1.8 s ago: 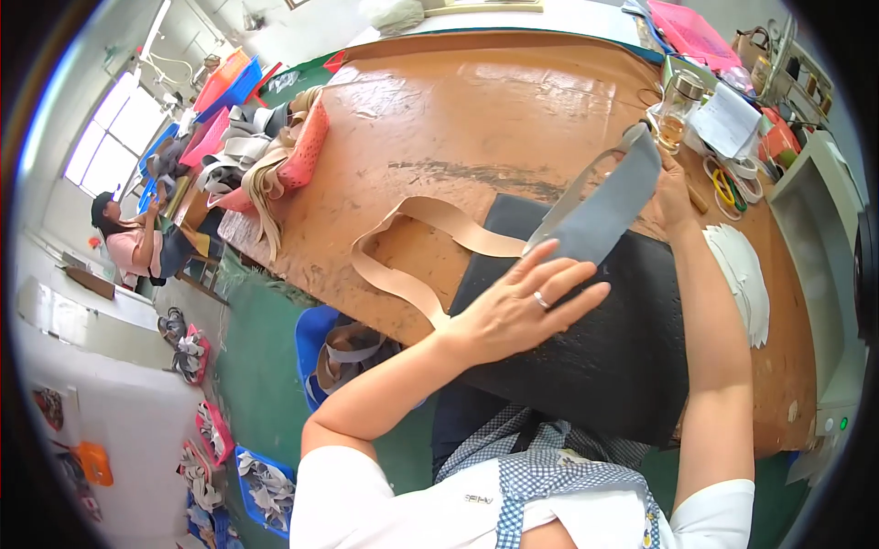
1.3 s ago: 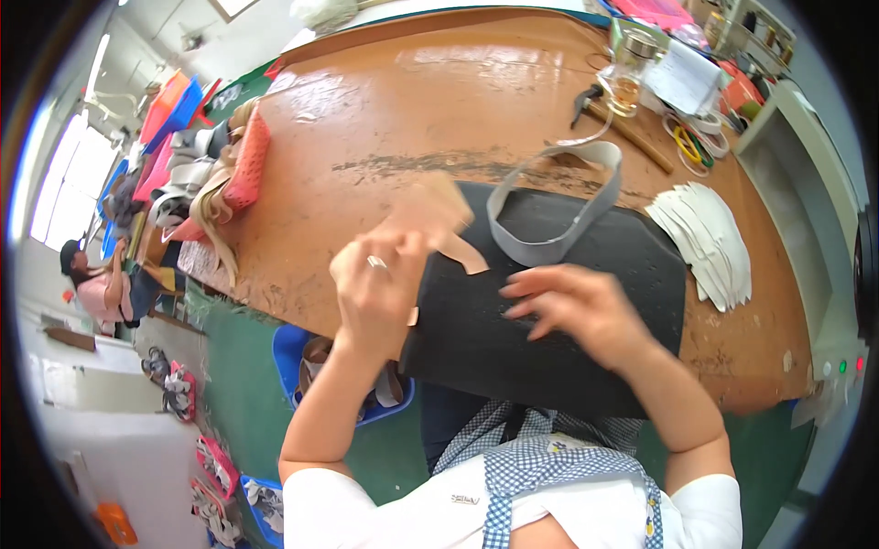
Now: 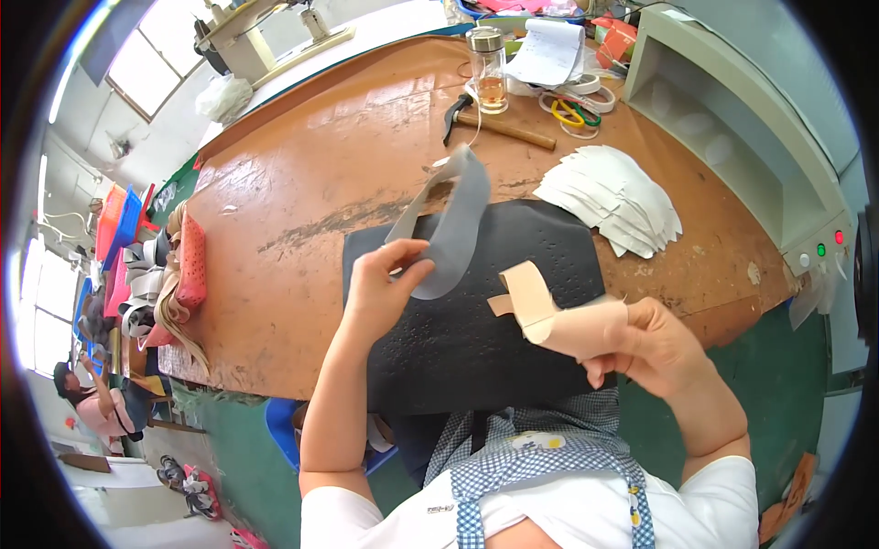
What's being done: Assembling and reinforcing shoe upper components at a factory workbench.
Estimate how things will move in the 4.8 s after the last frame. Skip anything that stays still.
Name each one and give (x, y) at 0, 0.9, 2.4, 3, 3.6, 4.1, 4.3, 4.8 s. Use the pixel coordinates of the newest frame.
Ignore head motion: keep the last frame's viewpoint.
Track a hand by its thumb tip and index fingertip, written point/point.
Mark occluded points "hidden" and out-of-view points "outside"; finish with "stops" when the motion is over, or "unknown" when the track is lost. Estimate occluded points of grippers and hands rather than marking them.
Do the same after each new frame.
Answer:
gray-blue shoe upper: (456, 233) (475, 309) (477, 295) (475, 320) (489, 292) (486, 293) (482, 300) (469, 333)
beige shoe lining strip: (563, 324) (437, 304) (430, 307) (424, 312) (416, 317) (414, 322) (406, 323) (418, 325)
left hand: (431, 276)/(424, 255) (437, 341)/(422, 310) (440, 339)/(433, 328) (439, 355)/(440, 336) (451, 358)/(444, 336) (457, 358)/(453, 333) (449, 353)/(447, 329) (443, 355)/(443, 341)
right hand: (611, 326)/(583, 341) (476, 325)/(459, 305) (485, 309)/(494, 283) (489, 308)/(467, 278) (466, 325)/(467, 289) (465, 320)/(466, 296) (454, 333)/(457, 313) (484, 310)/(477, 287)

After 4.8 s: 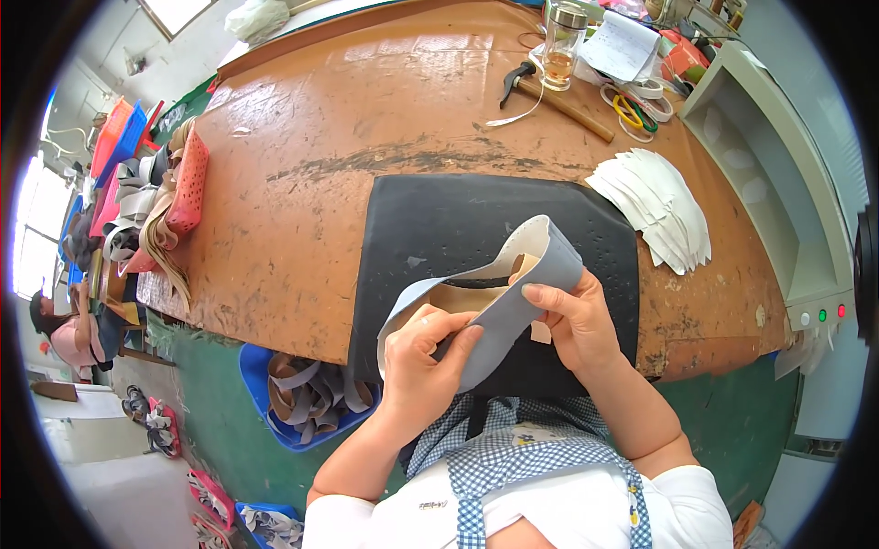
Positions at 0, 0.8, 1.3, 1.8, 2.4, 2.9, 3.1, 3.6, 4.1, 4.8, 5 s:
gray-blue shoe upper: (508, 313) (502, 332) (505, 324) (513, 319) (508, 316) (514, 331) (512, 325) (509, 332) (409, 219) (486, 256) (485, 255)
beige shoe lining strip: (464, 296) (464, 307) (457, 310) (454, 305) (467, 284) (466, 292) (462, 303) (451, 312) (447, 184) (536, 239) (536, 240)
left hand: (476, 332)/(478, 316) (480, 342)/(480, 330) (483, 349)/(479, 339) (501, 336)/(498, 330) (504, 331)/(499, 316) (501, 318)/(495, 315) (502, 330)/(497, 330) (517, 377)/(508, 362) (409, 321)/(416, 303) (453, 292)/(464, 266) (450, 289)/(463, 265)
right hand: (533, 291)/(527, 265) (517, 307)/(515, 278) (520, 293)/(514, 265) (519, 293)/(529, 280) (513, 284)/(508, 271) (512, 288)/(519, 282) (509, 280)/(518, 272) (513, 244)/(519, 234) (544, 128)/(540, 98) (515, 333)/(524, 315) (517, 340)/(528, 322)

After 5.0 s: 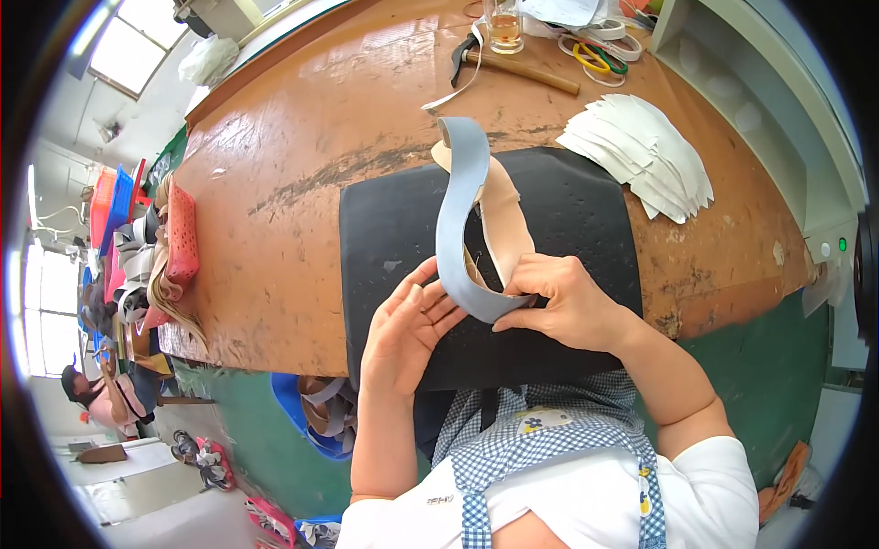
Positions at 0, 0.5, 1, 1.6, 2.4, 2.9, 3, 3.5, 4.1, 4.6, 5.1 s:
gray-blue shoe upper: (453, 247) (426, 254) (435, 267) (471, 244) (436, 282) (454, 253) (462, 262) (425, 273) (429, 278) (430, 279) (451, 278)
beige shoe lining strip: (504, 220) (495, 240) (500, 219) (512, 218) (488, 283) (519, 220) (520, 218) (511, 236) (523, 234) (528, 230) (531, 234)
left hand: (420, 290)/(437, 260) (420, 281)/(429, 267) (422, 278)/(430, 272) (480, 309)/(452, 278) (475, 333)/(464, 304) (487, 325)/(484, 308) (485, 328)/(482, 314) (440, 296)/(437, 280) (448, 301)/(442, 265) (451, 301)/(456, 286) (469, 314)/(471, 295)
right hand: (503, 329)/(512, 307) (500, 329)/(503, 315) (510, 290)/(492, 284) (475, 314)/(483, 305) (487, 240)/(507, 274) (496, 276)/(511, 292) (492, 279)/(505, 293) (478, 338)/(485, 316) (488, 333)/(500, 314) (489, 330)/(499, 315) (499, 320)/(502, 307)

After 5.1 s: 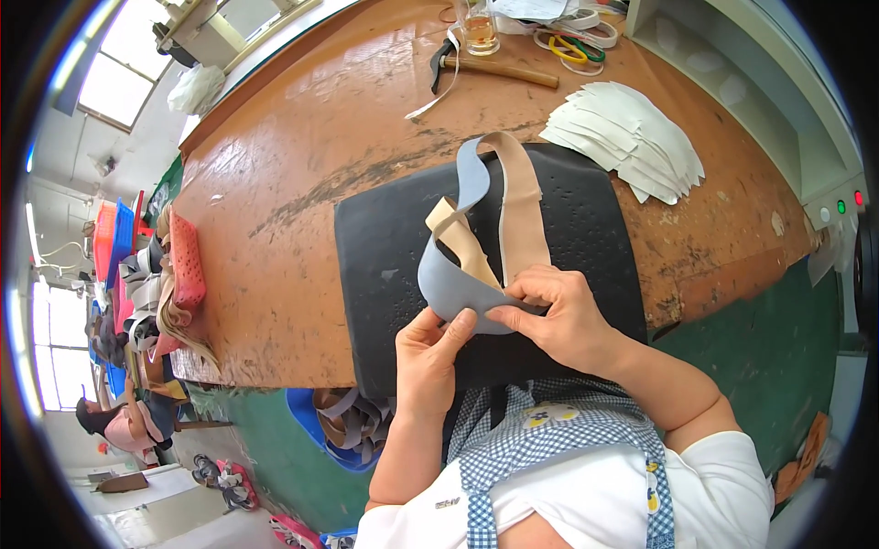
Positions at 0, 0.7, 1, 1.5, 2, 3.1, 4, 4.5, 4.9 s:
gray-blue shoe upper: (446, 281) (463, 287) (462, 290) (463, 294) (473, 293) (452, 281) (460, 271) (364, 228) (463, 216)
beige shoe lining strip: (521, 231) (523, 237) (524, 240) (524, 245) (527, 248) (518, 242) (506, 220) (388, 172) (518, 279)
left hand: (467, 315)/(468, 296) (475, 315)/(469, 296) (480, 320)/(475, 302) (467, 311)/(461, 312) (478, 309)/(470, 306) (457, 301)/(451, 305) (481, 300)/(468, 290) (472, 230)/(475, 207) (503, 343)/(516, 296)
right hand: (497, 318)/(499, 305) (508, 323)/(514, 314) (506, 319)/(515, 319) (503, 328)/(506, 327) (509, 334)/(518, 332) (492, 324)/(490, 320) (482, 285)/(486, 290) (548, 223)/(532, 217) (564, 265)/(553, 244)

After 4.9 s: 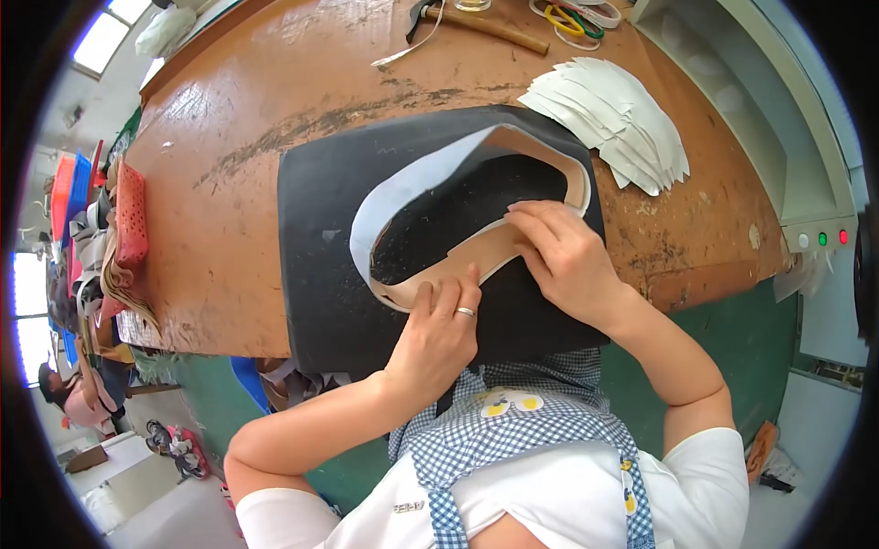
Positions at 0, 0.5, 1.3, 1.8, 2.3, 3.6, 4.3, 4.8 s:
gray-blue shoe upper: (419, 178) (425, 202) (429, 219) (430, 227) (440, 211) (494, 161) (511, 118) (526, 117)
beige shoe lining strip: (474, 254) (488, 249) (504, 249) (507, 253) (498, 242) (521, 233) (495, 231) (490, 229)
left hand: (452, 322)/(470, 273) (501, 316)/(478, 273) (514, 325)/(479, 257) (504, 332)/(482, 255) (529, 317)/(523, 240) (493, 281)/(530, 234) (510, 292)/(528, 256) (523, 290)/(546, 240)
right hand: (527, 243)/(518, 219) (538, 229)/(547, 227) (544, 231)/(554, 233) (539, 231)/(552, 233) (575, 225)/(583, 230) (587, 229)/(570, 207) (582, 244)/(577, 226) (589, 234)/(587, 218)

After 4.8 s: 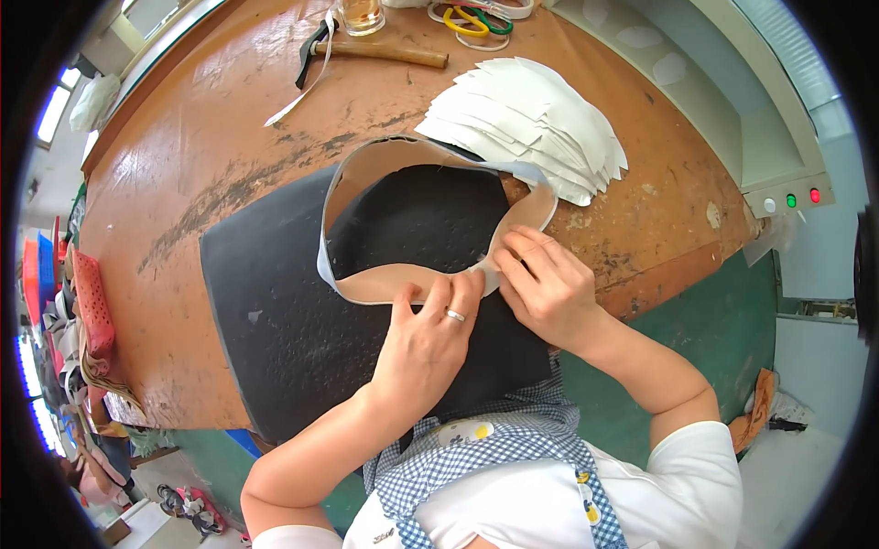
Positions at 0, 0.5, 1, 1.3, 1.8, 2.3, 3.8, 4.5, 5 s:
gray-blue shoe upper: (426, 148) (435, 159) (346, 235) (351, 241) (347, 245) (350, 251) (351, 239) stops
beige shoe lining strip: (405, 280) (384, 298) (488, 265) (480, 271) (479, 271) (464, 295) (489, 266) stops
left hand: (452, 333)/(468, 280) (452, 354)/(459, 305) (442, 296)/(446, 293) (454, 282)/(443, 297) (452, 299)/(441, 305) (434, 319)/(430, 332) (438, 317)/(433, 322) (438, 301)/(433, 320) (426, 317)/(423, 327)
right hand: (514, 264)/(508, 249) (485, 296)/(488, 282) (486, 303)/(505, 271) (491, 314)/(492, 273) (483, 330)/(476, 281) (484, 344)/(473, 288) (473, 350)/(464, 317) (467, 357)/(445, 331) (467, 362)/(458, 331)

